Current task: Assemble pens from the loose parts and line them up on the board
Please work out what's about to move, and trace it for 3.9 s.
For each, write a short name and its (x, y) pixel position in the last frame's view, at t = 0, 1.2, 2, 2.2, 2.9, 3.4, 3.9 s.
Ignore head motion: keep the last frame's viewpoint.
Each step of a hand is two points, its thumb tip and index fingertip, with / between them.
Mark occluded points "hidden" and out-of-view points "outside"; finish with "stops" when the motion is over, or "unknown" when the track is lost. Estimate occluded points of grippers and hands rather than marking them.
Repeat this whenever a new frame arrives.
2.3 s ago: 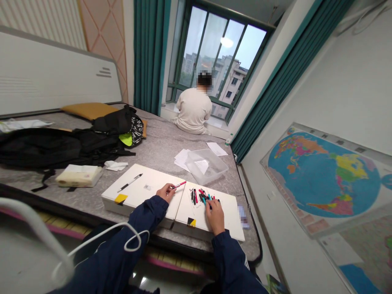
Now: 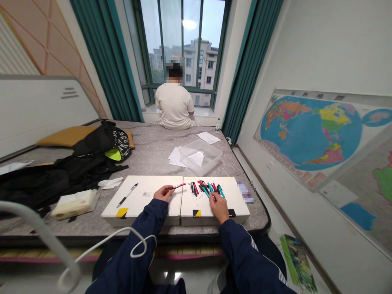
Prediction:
red pen barrel: (178, 186) (188, 200) (184, 192) (183, 192) (182, 189) (181, 193) (180, 194)
left hand: (175, 189)/(173, 187) (187, 198)/(185, 205) (182, 193)/(182, 191) (181, 193)/(180, 189) (179, 190)/(177, 188) stops
right hand: (212, 196)/(209, 196) (196, 198)/(197, 206) (193, 204)/(195, 205) (193, 205)/(195, 207) (194, 206)/(196, 209) (207, 195)/(206, 195) (198, 195)/(196, 195)

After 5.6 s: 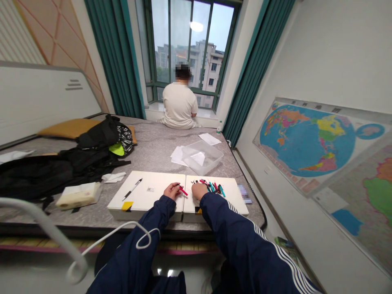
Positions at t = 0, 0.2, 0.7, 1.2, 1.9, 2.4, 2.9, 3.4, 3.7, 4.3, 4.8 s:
red pen barrel: (183, 191) (178, 192) (174, 195) (175, 197) (174, 197) (175, 194) (176, 192) (176, 189) (179, 187) (174, 183) (172, 193)
thin pen refill: hidden hidden hidden hidden (175, 183) (179, 185) (180, 184) (182, 194) (182, 193) (181, 190) (181, 188)
left hand: (180, 186)/(179, 185) (177, 185)/(176, 183) (176, 186)/(176, 184) (181, 186)/(181, 187) (179, 186)/(179, 185) (182, 187)/(182, 187) (183, 188)/(182, 187) (175, 186)/(174, 180) (176, 184)/(173, 180) (170, 183)/(168, 182) (170, 186)/(168, 184)

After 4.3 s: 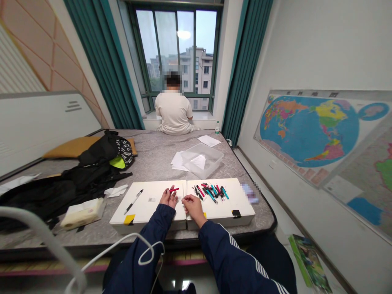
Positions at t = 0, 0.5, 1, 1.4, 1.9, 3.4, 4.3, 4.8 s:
red pen barrel: (174, 190) (173, 201) (173, 202) hidden hidden (179, 197) hidden hidden
thin pen refill: (182, 197) (181, 194) (221, 184) (227, 184) hidden hidden hidden hidden
left hand: (170, 190)/(168, 189) (170, 194)/(169, 192) (174, 193)/(173, 192) (188, 190)/(189, 189) (219, 195)/(218, 193) (186, 196)/(182, 194) stops
right hand: (183, 200)/(183, 201) (182, 200)/(182, 201) (219, 192)/(218, 192) (228, 192)/(227, 192) (229, 193)/(228, 193) (186, 183)/(186, 183) (183, 190)/(183, 189) (185, 185)/(185, 186)

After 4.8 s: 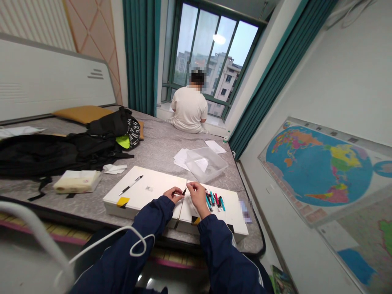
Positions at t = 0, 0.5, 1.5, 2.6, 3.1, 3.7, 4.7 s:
right hand: (189, 184)/(188, 185) (187, 186)/(185, 186) (238, 206)/(235, 211) (219, 213)/(218, 213) (225, 216)/(223, 218) (226, 217)/(223, 219) (230, 213)/(226, 224)

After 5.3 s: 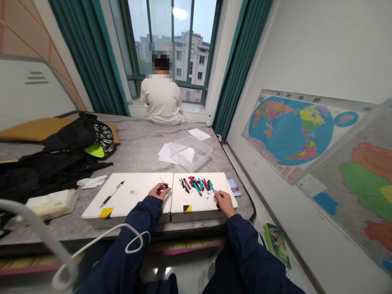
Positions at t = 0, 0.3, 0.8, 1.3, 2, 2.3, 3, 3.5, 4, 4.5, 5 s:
thin pen refill: (164, 181) (164, 182) (165, 182) (168, 182) (163, 181) (164, 181) (155, 181) (158, 181) hidden hidden hidden
right hand: (216, 191)/(215, 199) (214, 186)/(214, 189) (205, 187)/(205, 187) (185, 180)/(182, 179) (184, 181)/(183, 181) (185, 179)/(184, 177) (174, 188)/(174, 188) (170, 191)/(171, 191) (170, 191)/(171, 190) (172, 190)/(172, 191) (173, 188)/(170, 192)

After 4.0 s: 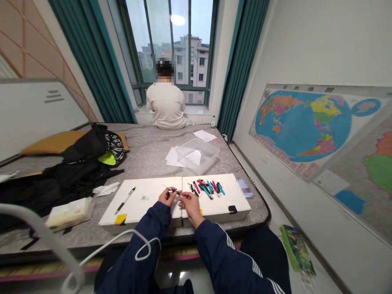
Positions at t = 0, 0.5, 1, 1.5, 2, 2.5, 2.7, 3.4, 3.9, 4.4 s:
right hand: (180, 196)/(181, 194) (181, 194)/(181, 195) (182, 192)/(180, 197) (182, 193)/(180, 196) (182, 194)/(181, 196) (182, 194)/(181, 198) (182, 195)/(181, 199) (176, 199)/(178, 201) (176, 200)/(178, 202) (175, 202)/(177, 202)

